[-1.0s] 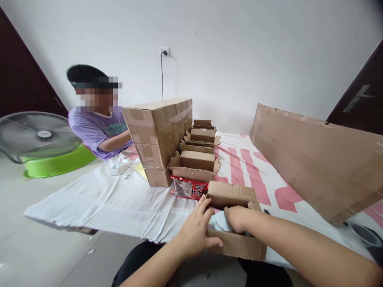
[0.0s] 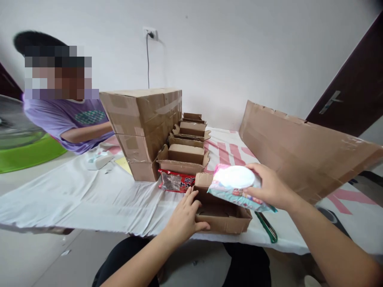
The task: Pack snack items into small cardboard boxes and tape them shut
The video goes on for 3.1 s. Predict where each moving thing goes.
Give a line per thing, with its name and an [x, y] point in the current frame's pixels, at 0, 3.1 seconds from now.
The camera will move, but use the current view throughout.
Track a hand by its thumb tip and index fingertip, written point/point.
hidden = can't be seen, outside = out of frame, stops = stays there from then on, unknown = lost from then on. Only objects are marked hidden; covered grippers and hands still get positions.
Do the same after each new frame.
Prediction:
pink and teal wet wipes pack: [238, 187] [261, 214]
small cardboard box: [221, 210] [183, 196]
left hand: [207, 227]/[202, 207] [257, 209]/[246, 188]
right hand: [246, 188]/[243, 170] [280, 218]/[269, 196]

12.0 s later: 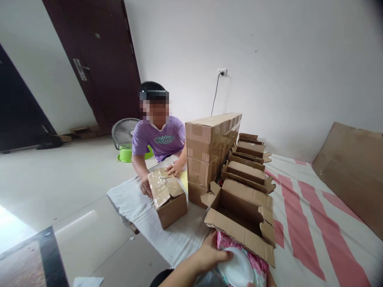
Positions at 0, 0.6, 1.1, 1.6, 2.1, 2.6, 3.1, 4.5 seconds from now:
pink and teal wet wipes pack: [241, 261] [244, 238] [242, 236] [242, 235] [241, 232] stops
small cardboard box with clear tape: [168, 196] [168, 196] [168, 196] [168, 196] [168, 196] [168, 196] [175, 210] outside

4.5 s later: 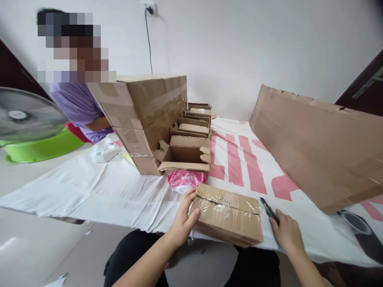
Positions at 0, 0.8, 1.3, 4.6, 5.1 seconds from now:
green utility knife: [271, 213] [221, 199] [229, 203] hidden hidden
left hand: [198, 208]/[200, 194] [198, 208]/[200, 193] [197, 208]/[201, 193] [194, 248]/[199, 197] [195, 244]/[199, 196]
right hand: [273, 216]/[276, 210] [236, 204]/[223, 197] [249, 210]/[234, 202] unknown

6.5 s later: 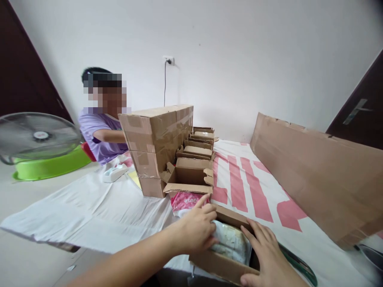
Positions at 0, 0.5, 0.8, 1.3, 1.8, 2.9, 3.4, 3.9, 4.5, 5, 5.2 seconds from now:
small cardboard box with clear tape: [226, 246] [225, 245] [227, 244] [229, 246] [230, 244] [230, 244] [222, 236] [227, 243] stops
white and yellow snack pouch: [230, 242] [230, 242] [230, 242] [224, 239] [224, 239] [241, 235] [264, 227] [292, 217] [249, 187] [247, 178] [264, 185]
left hand: [218, 242]/[211, 241] [205, 265]/[208, 212] [209, 269]/[211, 225] [210, 271]/[206, 235] [210, 271]/[205, 233] [209, 277]/[200, 241] [199, 282]/[198, 238] [235, 234]/[229, 190] [243, 187]/[236, 183] unknown
right hand: [244, 283]/[242, 229] outside/[242, 230] [243, 267]/[241, 231] [237, 252]/[236, 227] [236, 256]/[235, 234] [256, 246]/[251, 227] unknown

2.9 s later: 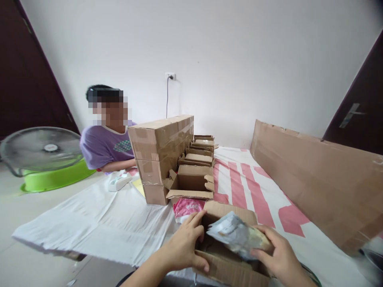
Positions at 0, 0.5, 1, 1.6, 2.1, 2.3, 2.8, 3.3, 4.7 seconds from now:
small cardboard box with clear tape: [230, 247] [222, 240] [227, 245] [227, 245] [227, 245] [227, 245] [227, 245] [226, 242] hidden
white and yellow snack pouch: [239, 236] [260, 227] [284, 216] [245, 190] [244, 183] [261, 188] [293, 227] [301, 270] [241, 246]
left hand: [210, 280]/[201, 245] [201, 283]/[199, 242] [232, 234]/[228, 194] [240, 190]/[235, 187] unknown

